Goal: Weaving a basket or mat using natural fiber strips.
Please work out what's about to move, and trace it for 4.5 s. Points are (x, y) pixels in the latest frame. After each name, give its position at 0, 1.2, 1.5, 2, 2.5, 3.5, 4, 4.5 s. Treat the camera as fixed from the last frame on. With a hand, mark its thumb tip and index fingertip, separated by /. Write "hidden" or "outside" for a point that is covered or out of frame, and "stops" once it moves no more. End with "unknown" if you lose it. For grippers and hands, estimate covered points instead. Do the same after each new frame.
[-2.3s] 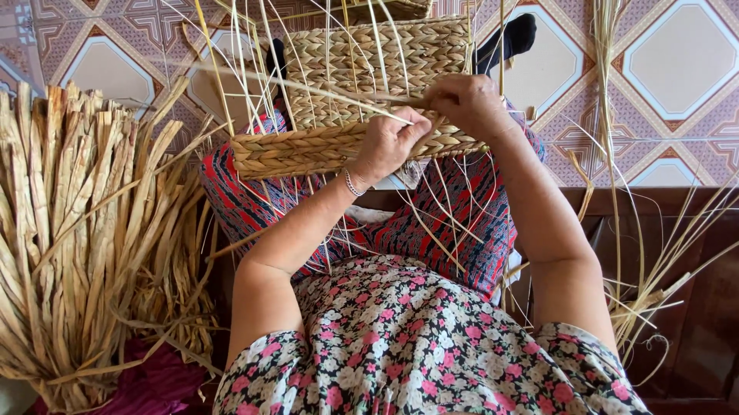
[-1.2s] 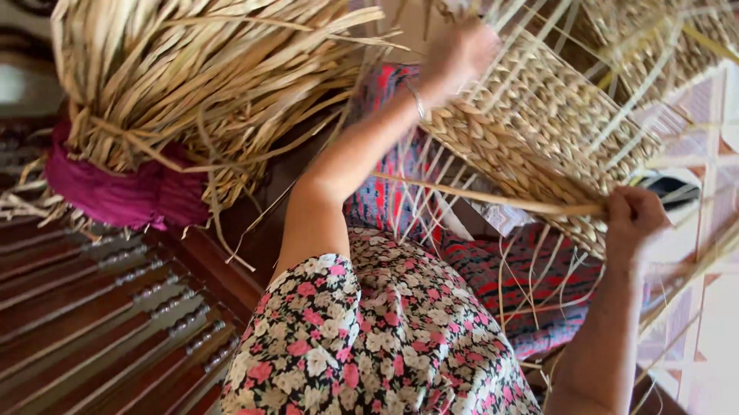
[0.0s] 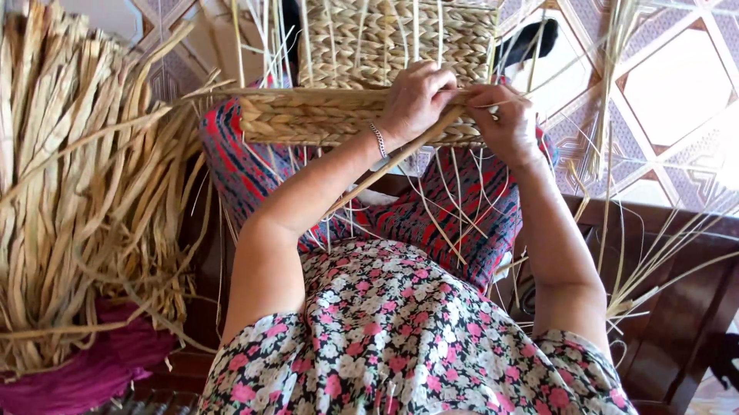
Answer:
partly woven rectangular basket: (381, 81) (400, 84) (399, 84) (404, 85) (410, 84) (405, 80) stops
long dried fiber strip: (387, 167) (406, 28) (426, 27) (279, 88) (269, 41) (292, 97) (295, 97) (303, 96)
long dried fiber strip: (318, 92) (317, 98) (315, 105) (296, 138) (398, 9) (410, 128) (303, 73) (342, 33)
left hand: (455, 89)/(449, 87) (433, 82)/(434, 77) (448, 73)/(448, 64) (449, 106)/(439, 100) (393, 1)/outside (407, 113)/(398, 101) (400, 76)/(402, 71) (428, 79)/(433, 66)
right hand: (470, 106)/(475, 102) (460, 93)/(459, 91) (463, 92)/(463, 91) (452, 102)/(449, 103) (455, 100)/(454, 101) (451, 87)/(462, 73) (439, 102)/(435, 93) (450, 94)/(451, 90)

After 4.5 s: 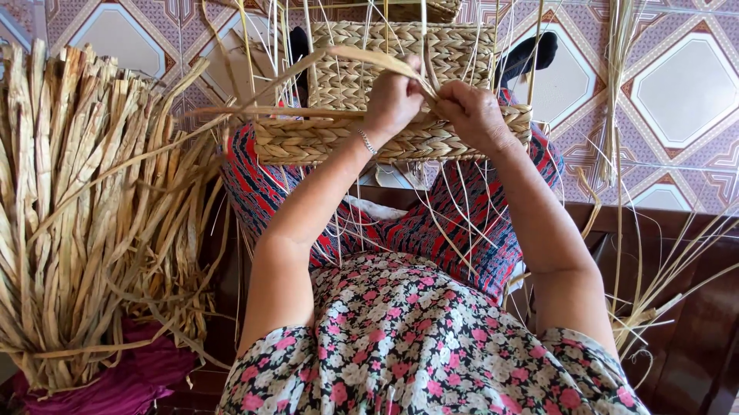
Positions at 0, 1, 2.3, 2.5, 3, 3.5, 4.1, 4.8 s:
long dried fiber strip: (300, 112) (363, 157) (376, 152) (381, 138) (371, 29) (397, 31) (287, 102) (324, 125)
long dried fiber strip: (335, 52) (325, 84) (296, 127) (290, 137) (287, 143) (299, 144) (341, 166) (352, 130)
left hand: (420, 91)/(424, 79) (389, 61)/(396, 33) (382, 133)/(367, 115) (354, 149)/(357, 143) (394, 69)/(389, 62) (406, 81)/(399, 85) (369, 110)/(362, 80) (351, 143)/(342, 141)
right hand: (440, 104)/(442, 100) (429, 102)/(426, 98) (421, 91)/(437, 60) (419, 93)/(415, 91) (422, 101)/(423, 99) (433, 97)/(432, 93) (415, 103)/(416, 104) (406, 117)/(403, 111)

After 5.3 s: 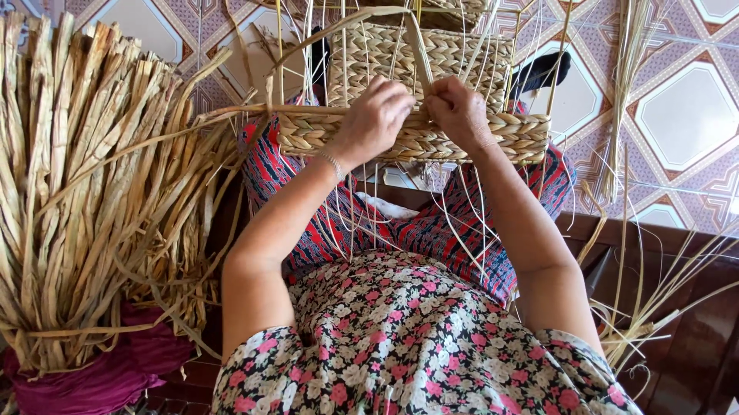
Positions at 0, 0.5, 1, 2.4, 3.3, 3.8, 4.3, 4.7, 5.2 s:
long dried fiber strip: (294, 110) (294, 100) (308, 124) (289, 141) (338, 147) (354, 154) (340, 158) (346, 136) (346, 136)
long dried fiber strip: (369, 14) (370, 78) (376, 49) (462, 51) (453, 67) (391, 79) (324, 84) (294, 130) (275, 65)
left hand: (410, 104)/(412, 97) (438, 29)/(437, 7) (405, 88)/(403, 86) (400, 97)/(394, 84) (397, 93)/(387, 80) (357, 118)/(358, 120) (307, 112)/(315, 116) (269, 87)/(277, 100) (198, 31)/(219, 47)
right hand: (430, 99)/(432, 92) (429, 93)/(434, 79) (407, 103)/(412, 110) (490, 30)/(475, 33) (415, 105)/(415, 92) (410, 107)/(417, 94) (415, 105)/(420, 91) (516, 126)/(514, 115) (605, 293)/(602, 296)

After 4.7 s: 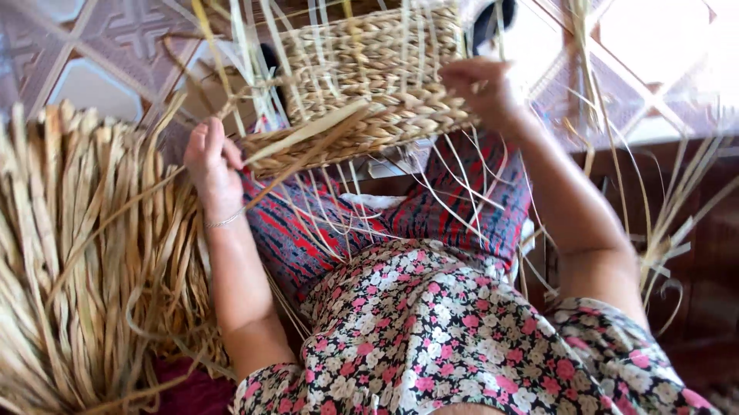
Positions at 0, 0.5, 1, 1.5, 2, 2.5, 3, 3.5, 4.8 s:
long dried fiber strip: (294, 165) (294, 165) (294, 165) (294, 165) (294, 165) (294, 165) (294, 165) (294, 165) (264, 156)
long dried fiber strip: (248, 156) (211, 99) (309, 80) (367, 26) (359, 54) (283, 115) (283, 115) (275, 118) (283, 73)
black scissors: (590, 210) (590, 210) (589, 210) (685, 174) (470, 96) (562, 82) (543, 190) (525, 183) (525, 183)
left hand: (201, 124)/(213, 133) (115, 93)/(142, 102) (343, 38)/(342, 29) (358, 50)/(363, 43) (348, 77)/(350, 66) (166, 52)/(148, 39) (148, 120)/(101, 104) (312, 106)/(305, 103) (302, 91)/(303, 76)
right hand: (450, 80)/(445, 70) (604, 215)/(603, 218) (578, 237)/(595, 231) (679, 238)/(622, 171) (480, 125)/(442, 93) (551, 95)/(561, 90) (559, 206)/(585, 191) (567, 188)/(584, 195) (358, 95)/(352, 91)

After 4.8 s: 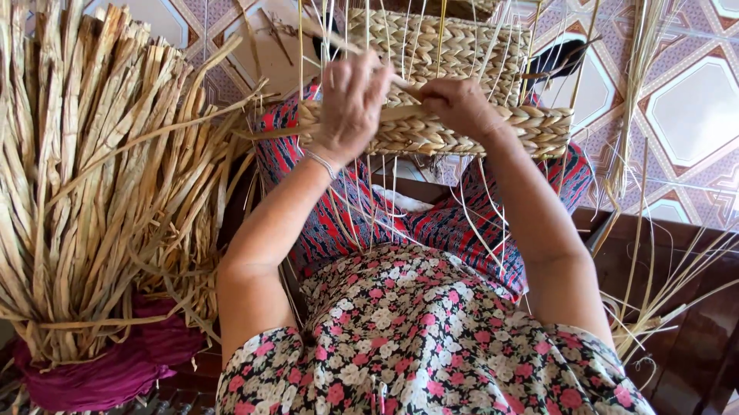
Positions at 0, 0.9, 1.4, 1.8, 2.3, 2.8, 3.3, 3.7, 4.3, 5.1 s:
long dried fiber strip: (312, 128) (369, 34) (366, 42) (361, 89) (321, 105) (311, 103) (314, 106) (330, 115) (309, 114) (347, 99)
long dried fiber strip: (364, 55) (310, 137) (329, 134) (223, 36) (373, 124) (365, 117) (398, 39) (389, 33) (358, 94) (335, 105)
left hand: (378, 80)/(385, 66) (407, 85)/(411, 67) (380, 101)/(382, 104) (366, 49)/(329, 11) (373, 103)/(368, 97) (362, 121)/(353, 109) (393, 90)/(399, 76) (372, 64)/(383, 81) (375, 63)/(360, 10) (352, 97)/(353, 90)
right hand: (427, 100)/(421, 94) (422, 106)/(421, 97) (421, 94)/(420, 84) (424, 100)/(422, 100) (423, 91)/(424, 97) (416, 93)/(410, 89) (421, 101)/(421, 98) (421, 92)/(418, 90) (415, 107)/(410, 101) (404, 102)/(402, 98)

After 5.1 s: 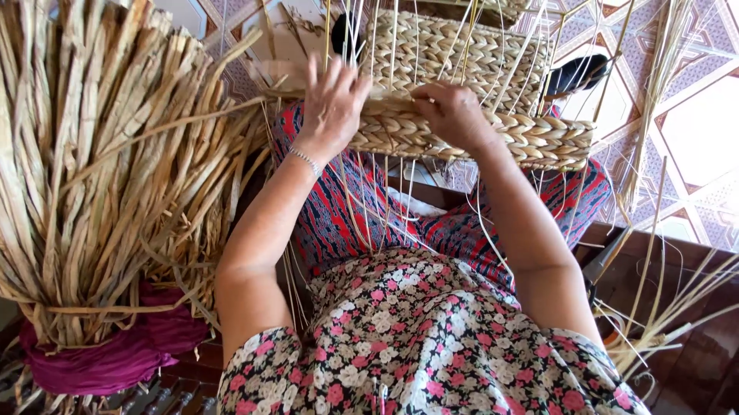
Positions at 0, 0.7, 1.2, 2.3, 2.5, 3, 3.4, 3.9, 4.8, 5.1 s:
long dried fiber strip: (364, 97) (384, 39) (406, 32) (337, 75) (334, 90) (336, 96) (360, 120) (353, 127) (357, 133) (353, 118)
long dried fiber strip: (346, 101) (332, 111) (319, 113) (375, 121) (375, 124) (354, 125) (350, 78) (380, 38) (355, 110) (346, 111)
left hand: (363, 93)/(366, 87) (395, 82)/(396, 91) (399, 82)/(427, 44) (356, 81)/(350, 80) (348, 89)/(344, 93) (341, 129)/(331, 140) (352, 69)/(345, 57) (387, 65)/(387, 71) (352, 118)/(349, 101) (333, 118)/(331, 121)
right hand: (417, 101)/(414, 97) (425, 94)/(427, 88) (423, 99)/(422, 102) (422, 85)/(433, 90) (422, 99)/(425, 90) (422, 92)/(434, 64) (408, 102)/(401, 99) (416, 96)/(416, 94) (402, 88)/(408, 88) (386, 98)/(385, 99)

